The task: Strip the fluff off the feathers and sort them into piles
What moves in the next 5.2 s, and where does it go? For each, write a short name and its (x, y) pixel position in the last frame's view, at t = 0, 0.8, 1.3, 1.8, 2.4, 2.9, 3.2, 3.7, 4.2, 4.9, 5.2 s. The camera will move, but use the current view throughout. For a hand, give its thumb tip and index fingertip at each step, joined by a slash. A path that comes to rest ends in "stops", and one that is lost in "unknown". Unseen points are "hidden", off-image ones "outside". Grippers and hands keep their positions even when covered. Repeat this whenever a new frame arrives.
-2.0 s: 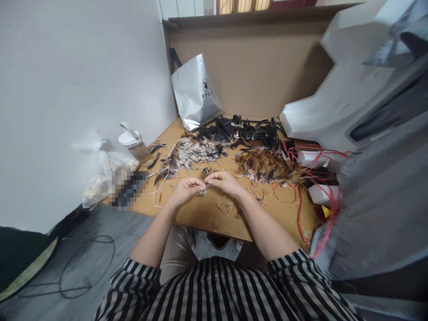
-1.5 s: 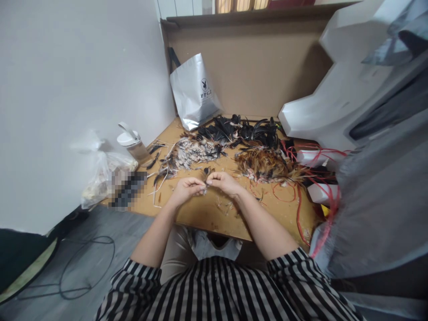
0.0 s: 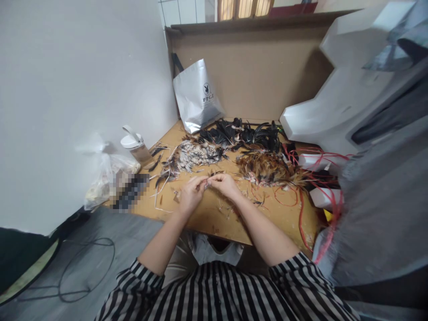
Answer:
dark green-brown feather bunch: (208, 181) (209, 181) (208, 180) (209, 178) (207, 179) (209, 168) (218, 162) (218, 162) (215, 162) (215, 166) (214, 166)
left hand: (205, 184)/(209, 179) (206, 186)/(209, 179) (203, 186)/(205, 185) (200, 187)/(200, 185) (200, 185)/(200, 186) (210, 174)/(206, 171) (219, 171)/(216, 167) (217, 174)/(216, 175) (216, 175)/(214, 175) stops
right hand: (208, 182)/(207, 182) (209, 185)/(207, 186) (209, 182)/(208, 181) (211, 179)/(210, 180) (212, 179)/(211, 179) (223, 168)/(224, 162) (221, 168)/(222, 168) (220, 169)/(221, 171) (218, 171)/(220, 173) stops

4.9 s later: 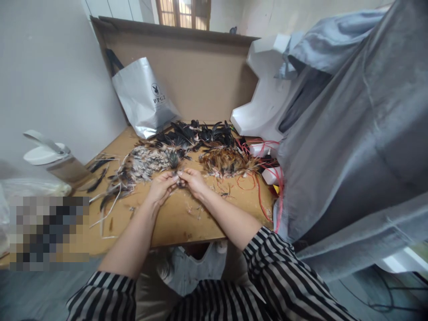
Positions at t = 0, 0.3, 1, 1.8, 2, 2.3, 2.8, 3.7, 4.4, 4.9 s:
dark green-brown feather bunch: (175, 166) (175, 167) (225, 149) (240, 164) (240, 165) (240, 165) (231, 162) (236, 165) stops
small grey-brown feather bunch: hidden hidden hidden hidden hidden hidden hidden (179, 182) (180, 175) (174, 170)
left hand: (179, 179)/(177, 177) (179, 179)/(176, 177) (174, 174)/(176, 173) (171, 172)/(173, 173) (170, 172)/(172, 172) (170, 172)/(171, 172) (166, 171)/(168, 171) (163, 170)/(164, 170) (166, 171)/(168, 171) (174, 173)/(175, 172)
right hand: (179, 173)/(181, 177) (178, 172)/(182, 175) (228, 157)/(230, 160) (244, 171)/(245, 173) (247, 166)/(248, 166) (247, 166)/(247, 164) (239, 166)/(238, 163) (183, 183)/(187, 183) (186, 173)/(188, 176) (178, 170)/(177, 173)

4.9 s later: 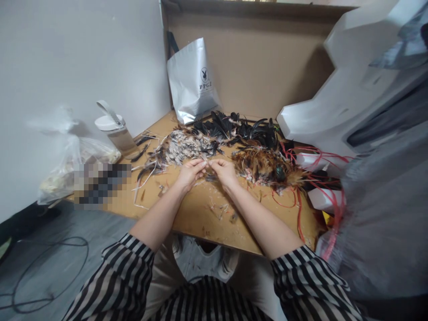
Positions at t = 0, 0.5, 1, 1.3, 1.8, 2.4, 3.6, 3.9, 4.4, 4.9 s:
right hand: (210, 162)/(209, 165) (208, 172)/(211, 174) (213, 163)/(214, 167) (210, 163)/(211, 165) (209, 165)/(209, 167) (211, 164)/(212, 167) (216, 174)/(214, 173) (216, 170)/(216, 172) (212, 164)/(212, 164) (210, 164)/(212, 166)

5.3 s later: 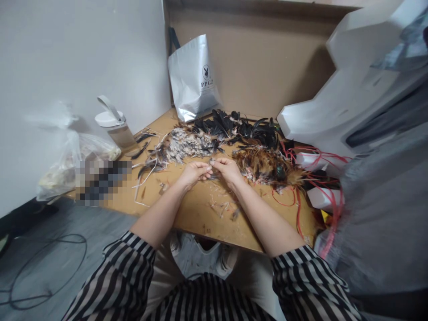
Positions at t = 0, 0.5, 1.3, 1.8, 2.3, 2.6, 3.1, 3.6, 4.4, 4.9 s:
small grey-brown feather bunch: (212, 162) (208, 160) (210, 162) (211, 162) (212, 162) (206, 159) (204, 158) (209, 162) stops
left hand: (211, 168)/(211, 169) (208, 165)/(207, 165) (209, 166)/(210, 165) (210, 167)/(210, 166) (211, 168)/(211, 168) (207, 164)/(206, 165) (205, 162)/(205, 162) (210, 167)/(211, 166) (210, 166)/(209, 166) (211, 168)/(213, 169)
right hand: (213, 161)/(214, 165) (218, 176)/(218, 179) (213, 162)/(213, 163) (211, 163)/(214, 166) (212, 162)/(215, 167) (212, 173)/(214, 174) (214, 170)/(215, 173) (214, 161)/(215, 163) (212, 161)/(213, 163) (212, 163)/(213, 168)

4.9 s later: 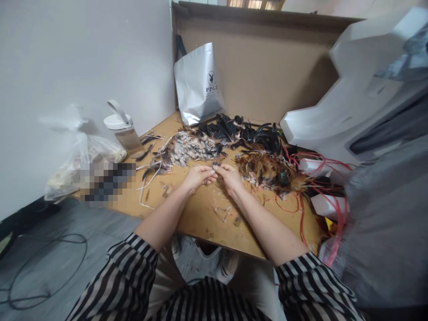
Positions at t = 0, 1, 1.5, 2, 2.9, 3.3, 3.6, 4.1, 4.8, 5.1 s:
small grey-brown feather bunch: (216, 165) (200, 158) (201, 158) (202, 160) (207, 162) (213, 167) (214, 168) (214, 168) (205, 163) (204, 163)
black and brown feather clump: hidden (212, 146) (212, 146) (215, 166) (219, 176) (219, 176) (219, 176) (219, 176) (219, 176) (217, 173)
left hand: (215, 172)/(216, 173) (200, 159)/(201, 160) (200, 159)/(201, 160) (200, 161)/(200, 160) (205, 163)/(205, 163) (213, 172)/(214, 172) (213, 174)/(215, 173) (214, 175)/(215, 176) (206, 168)/(206, 169) (203, 167)/(203, 166)
right hand: (216, 167)/(217, 172) (218, 147)/(223, 152) (217, 152)/(220, 153) (219, 167)/(226, 175) (226, 181)/(226, 184) (222, 168)/(221, 170) (218, 169)/(217, 171) (216, 171)/(216, 174) (221, 175)/(219, 176) (217, 183)/(218, 185)

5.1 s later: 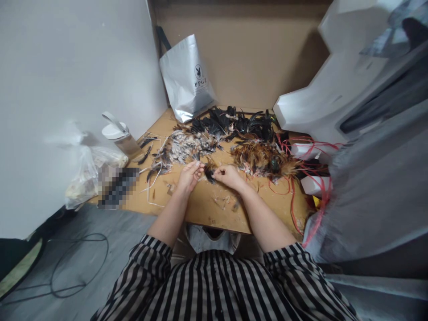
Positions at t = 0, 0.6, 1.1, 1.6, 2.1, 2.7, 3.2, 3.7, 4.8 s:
small grey-brown feather bunch: (201, 160) (202, 160) (204, 160) (202, 159) (207, 163) (209, 163) stops
left hand: (200, 164)/(200, 163) (202, 166)/(203, 164) (205, 168)/(205, 167) (203, 166)/(203, 165) (208, 170)/(208, 170) (206, 168)/(206, 166) (208, 168)/(210, 168) (208, 169)/(211, 168) (212, 171)/(214, 172)
right hand: (214, 177)/(215, 178) (217, 172)/(219, 172) (218, 172)/(219, 172) (220, 172)/(221, 171) (219, 170)/(222, 173) (219, 165)/(219, 165) (212, 178)/(212, 180) (209, 175)/(212, 179) (214, 165)/(217, 170)

